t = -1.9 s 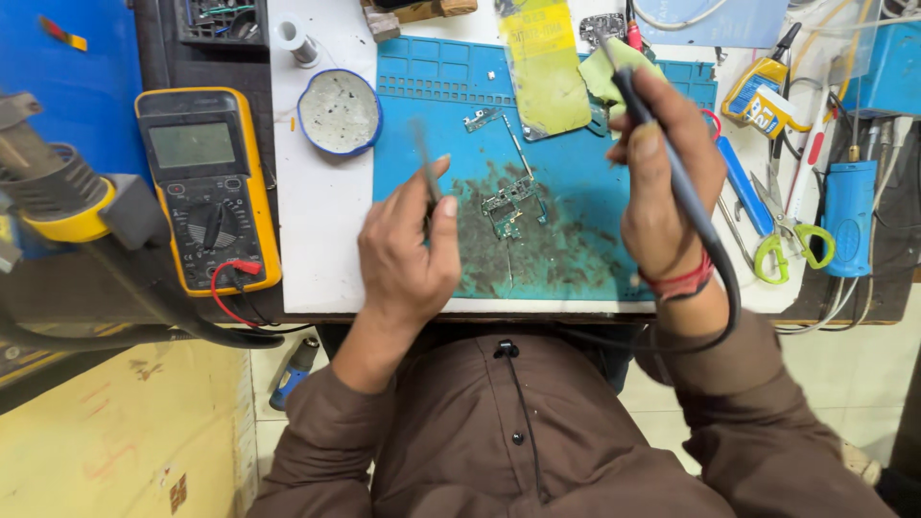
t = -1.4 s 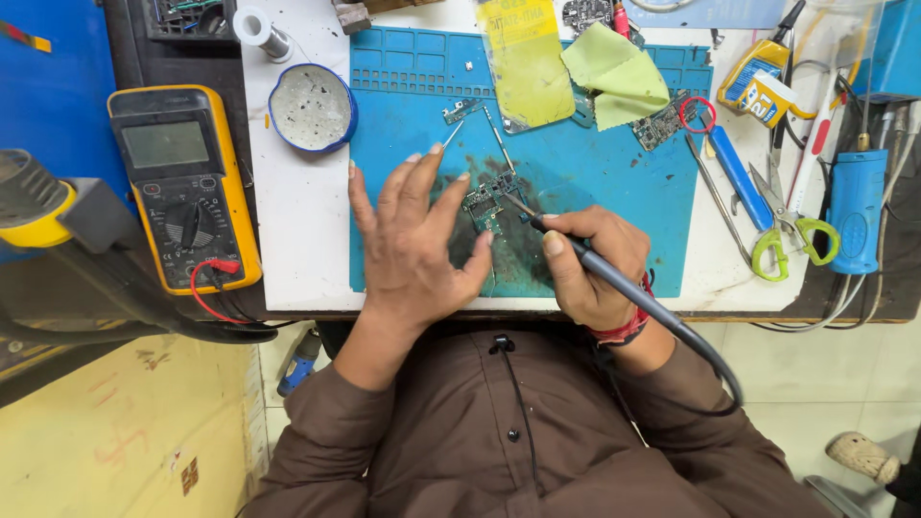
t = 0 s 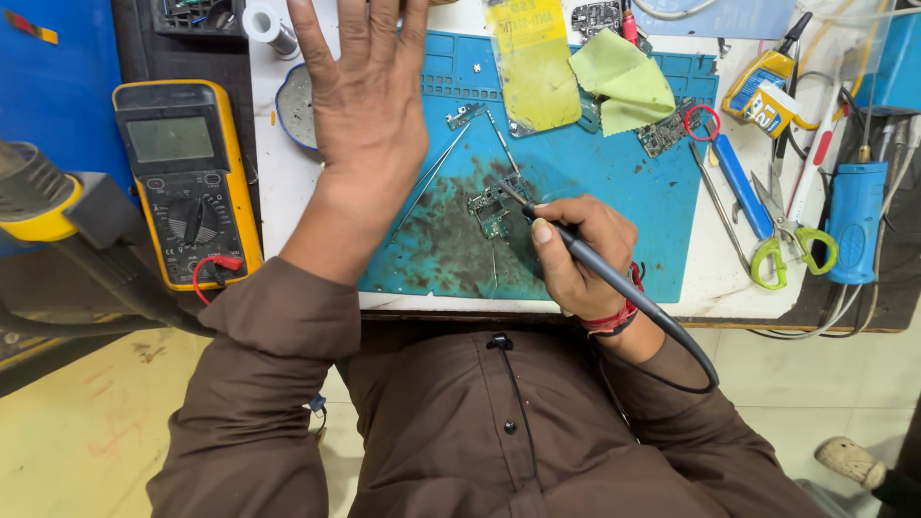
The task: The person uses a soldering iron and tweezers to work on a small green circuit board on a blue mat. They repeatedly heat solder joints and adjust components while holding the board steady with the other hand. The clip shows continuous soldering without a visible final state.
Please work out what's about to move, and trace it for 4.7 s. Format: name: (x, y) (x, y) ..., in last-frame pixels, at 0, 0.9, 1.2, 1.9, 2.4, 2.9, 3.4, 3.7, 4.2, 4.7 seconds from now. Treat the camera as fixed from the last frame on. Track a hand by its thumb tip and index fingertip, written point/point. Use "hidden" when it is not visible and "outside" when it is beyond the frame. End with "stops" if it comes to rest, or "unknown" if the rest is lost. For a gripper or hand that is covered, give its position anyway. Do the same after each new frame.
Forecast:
soldering iron: (584, 253) (577, 252) (577, 253) (542, 217) (531, 229) (586, 240) (572, 262) stops
metal tweezers: (429, 180) (429, 180) (429, 180) (419, 164) (375, 147) (372, 206) (398, 202) (403, 202) (433, 187) (447, 106)
small green circuit board: (497, 199) (497, 199) (497, 199) (492, 191) (478, 198) stops
left hand: (383, 69)/outside (345, 56)/outside unknown
right hand: (541, 221)/(544, 212) (535, 222)/(543, 209) (534, 222)/(542, 209) (493, 222)/(528, 167) (516, 218)/(517, 170) (550, 216)/(570, 176) (528, 234)/(535, 231) (517, 238)/(525, 232) (526, 233)/(533, 223) (522, 235)/(530, 223)

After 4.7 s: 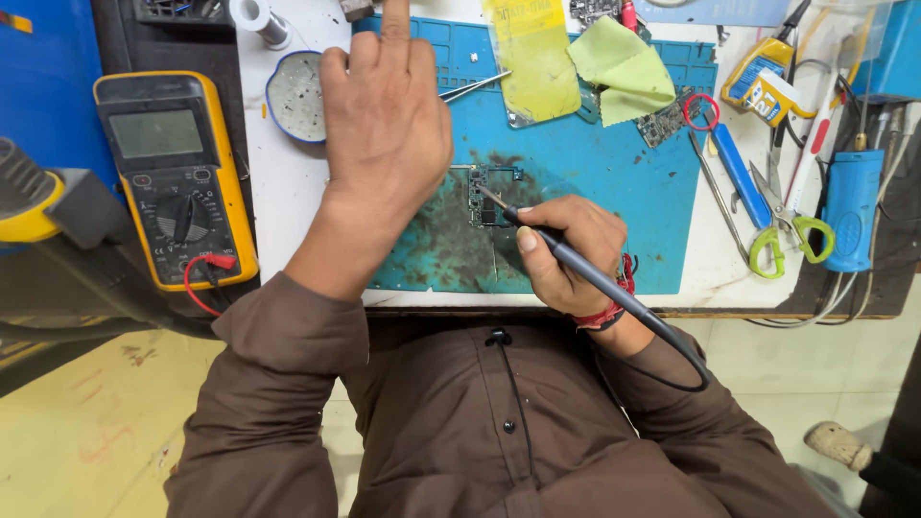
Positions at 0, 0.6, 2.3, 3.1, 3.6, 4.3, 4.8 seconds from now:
soldering iron: (566, 255) (567, 258) (569, 258) (603, 227) (578, 249) (577, 247) (560, 208)
small green circuit board: (479, 193) (479, 193) (479, 193) (490, 179) stops
left hand: (427, 89)/(413, 72) (417, 145)/(411, 121) (386, 52)/(396, 11) (496, 222)/(465, 154) (491, 222)/(465, 152) (491, 221)/(467, 152) (485, 231)/(472, 212)
right hand: (521, 228)/(529, 216) (523, 230)/(532, 222) (524, 228)/(532, 226) (558, 202)/(563, 184) (530, 222)/(536, 219) (533, 219)/(536, 218) (533, 191)/(536, 146)

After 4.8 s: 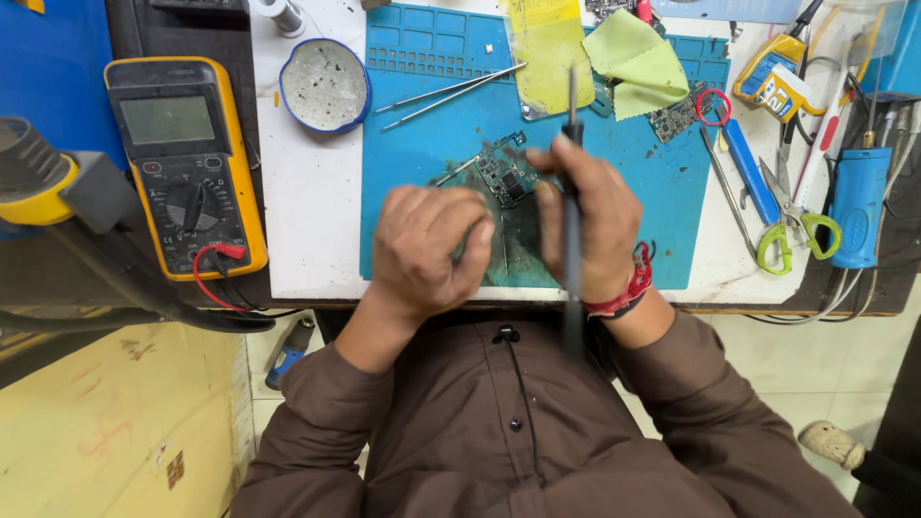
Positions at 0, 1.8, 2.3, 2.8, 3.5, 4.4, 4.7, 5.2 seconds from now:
soldering iron: (573, 201) (415, 205) (427, 208) (422, 206) (643, 199) (606, 275) stops
left hand: (496, 225)/(483, 205) (436, 242)/(453, 249) (443, 242)/(456, 253) (438, 239)/(454, 251) (514, 233)/(496, 170) (502, 219)/(482, 154) (503, 217)/(490, 169) (501, 215)/(489, 170)
right hand: (544, 185)/(550, 139) (441, 58)/(424, 28) unknown

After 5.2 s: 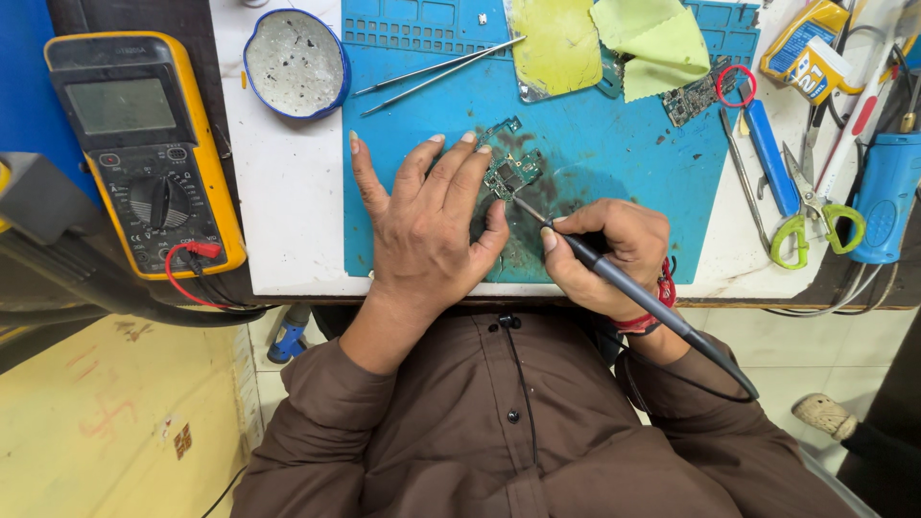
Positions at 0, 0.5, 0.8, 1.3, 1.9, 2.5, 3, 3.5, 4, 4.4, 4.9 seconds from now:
soldering iron: (602, 266) (603, 264) (603, 264) (604, 265) (600, 262) (601, 262) (597, 263) (597, 264) (597, 266) (596, 265) (604, 246)
left hand: (498, 202)/(484, 154) (499, 202)/(483, 154) (499, 203)/(483, 155) (500, 203)/(482, 153) (500, 203)/(482, 153) (500, 203)/(481, 153) (500, 202)/(481, 157) (501, 201)/(484, 156) (501, 201)/(491, 164) (500, 201)/(489, 163) (496, 200)/(474, 173)
right hand: (551, 231)/(568, 227) (551, 228)/(569, 224) (553, 226)/(568, 224) (553, 226)/(570, 225) (553, 226)/(569, 224) (552, 225)/(569, 223) (552, 227)/(569, 225) (551, 227)/(569, 223) (551, 228)/(570, 225) (550, 227)/(568, 223) (561, 201)/(580, 185)

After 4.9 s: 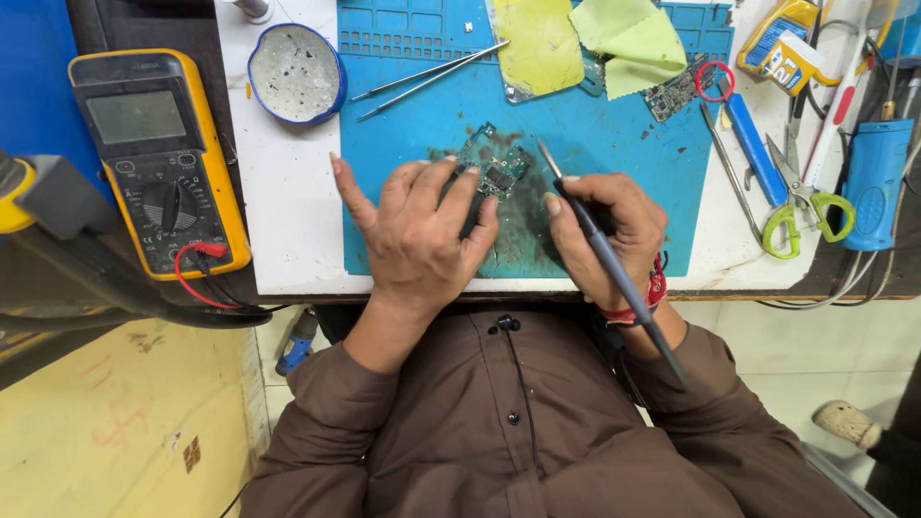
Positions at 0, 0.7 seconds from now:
soldering iron: (597, 242) (618, 232)
small green circuit board: (491, 165) (481, 184)
left hand: (491, 200)/(469, 175) (488, 199)/(469, 144)

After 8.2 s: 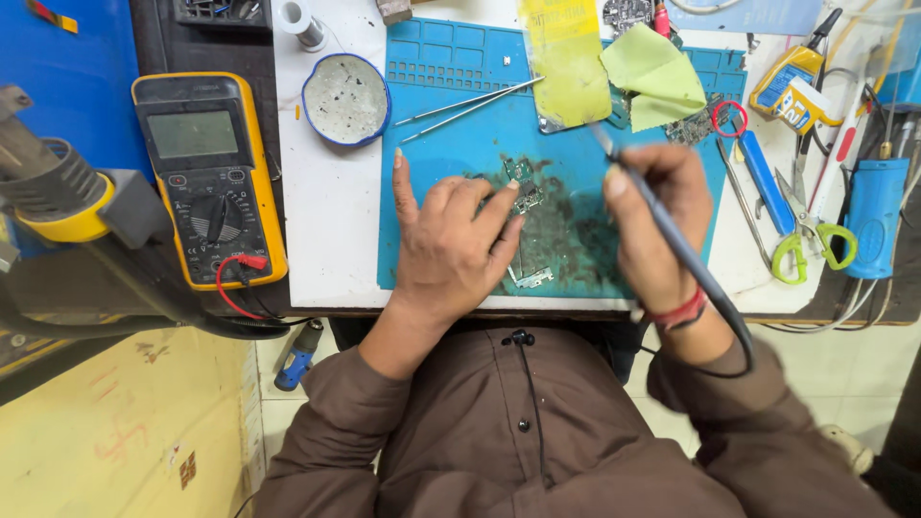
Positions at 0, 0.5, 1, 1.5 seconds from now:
soldering iron: (662, 219) (602, 258) (600, 259) (618, 247)
right hand: (614, 172)/(629, 154) (561, 230)/(574, 215) (561, 228)/(575, 210) (570, 220)/(576, 206)

